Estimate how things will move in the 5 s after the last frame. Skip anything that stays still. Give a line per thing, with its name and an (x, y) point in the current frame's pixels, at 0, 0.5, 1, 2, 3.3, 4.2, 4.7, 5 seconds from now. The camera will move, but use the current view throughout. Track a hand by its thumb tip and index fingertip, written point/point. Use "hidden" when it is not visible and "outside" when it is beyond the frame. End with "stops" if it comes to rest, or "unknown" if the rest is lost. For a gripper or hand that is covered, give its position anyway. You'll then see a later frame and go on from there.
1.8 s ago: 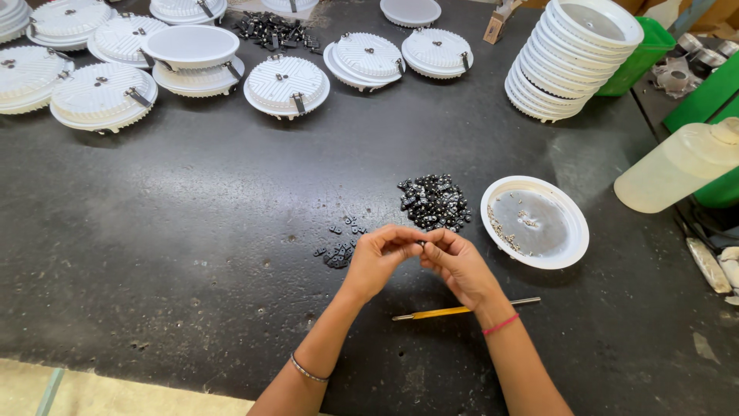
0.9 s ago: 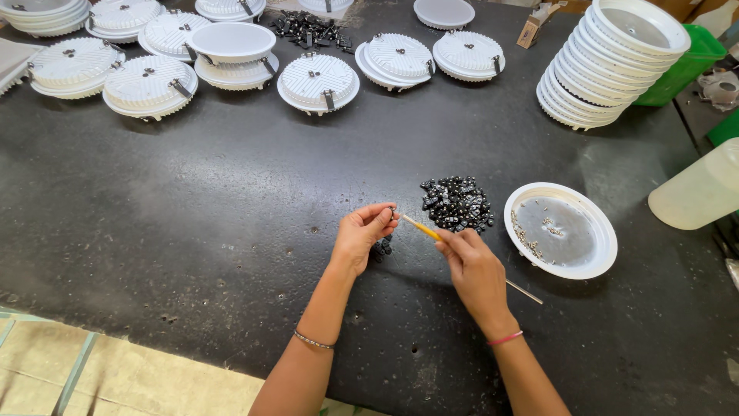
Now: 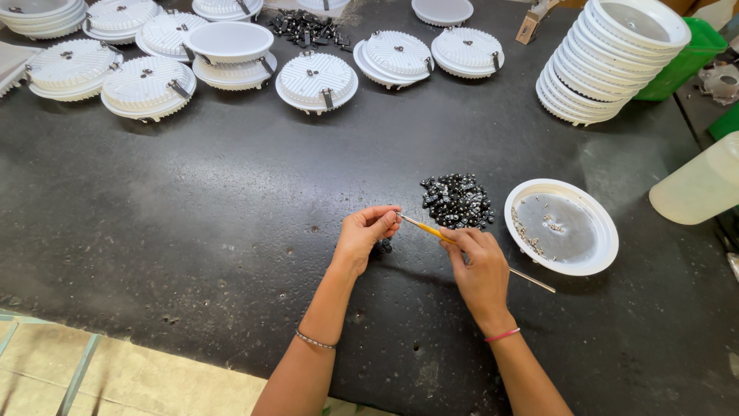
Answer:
right hand: (442, 243)/(443, 230) (443, 243)/(445, 231) (443, 243)/(445, 232) (453, 241)/(450, 239) (443, 245)/(446, 236) (438, 252)/(447, 245) (449, 244)/(452, 240) (454, 243)/(454, 242)

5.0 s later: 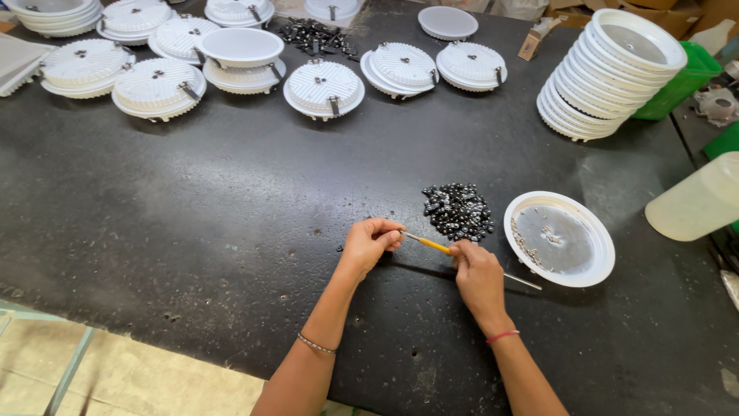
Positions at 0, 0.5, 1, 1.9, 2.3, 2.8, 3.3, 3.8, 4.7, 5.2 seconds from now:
yellow-handled screwdriver: (466, 258) (464, 258) (463, 261) (463, 260) (465, 259) (464, 260) (466, 259) (472, 265) (488, 291) (507, 299)
left hand: (396, 233)/(402, 228) (395, 230)/(399, 225) (395, 231)/(399, 225) (396, 230)/(399, 226) (396, 232)/(400, 227) (396, 231)/(400, 226) (398, 233)/(403, 228) (399, 233)/(403, 228) (381, 228)/(374, 206) (364, 203)/(362, 199)
right hand: (453, 251)/(453, 250) (450, 253)/(450, 246) (446, 255)/(452, 251) (446, 255)/(452, 247) (446, 254)/(451, 248) (443, 255)/(449, 247) (445, 254)/(449, 247) (453, 253)/(449, 256) (464, 287)/(470, 280) (548, 329)/(559, 324)

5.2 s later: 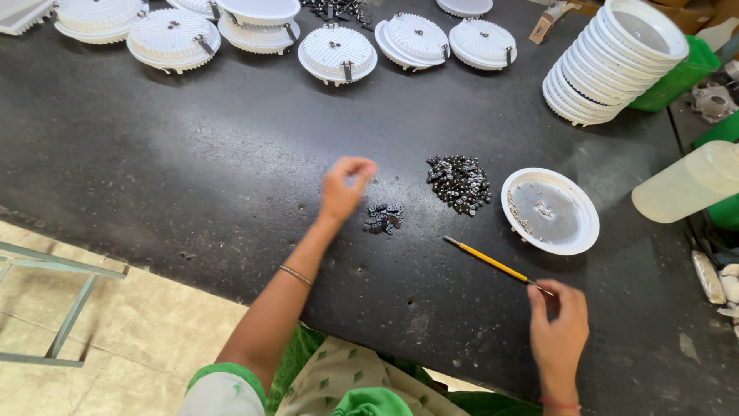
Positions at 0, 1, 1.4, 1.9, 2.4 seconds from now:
left hand: (372, 167)/(370, 163) (343, 162)/(343, 160) (351, 163)/(349, 161) stops
right hand: (532, 292)/(542, 289) (548, 301)/(554, 304) (548, 299)/(553, 302) (533, 296)/(538, 295) (539, 292)/(544, 290)

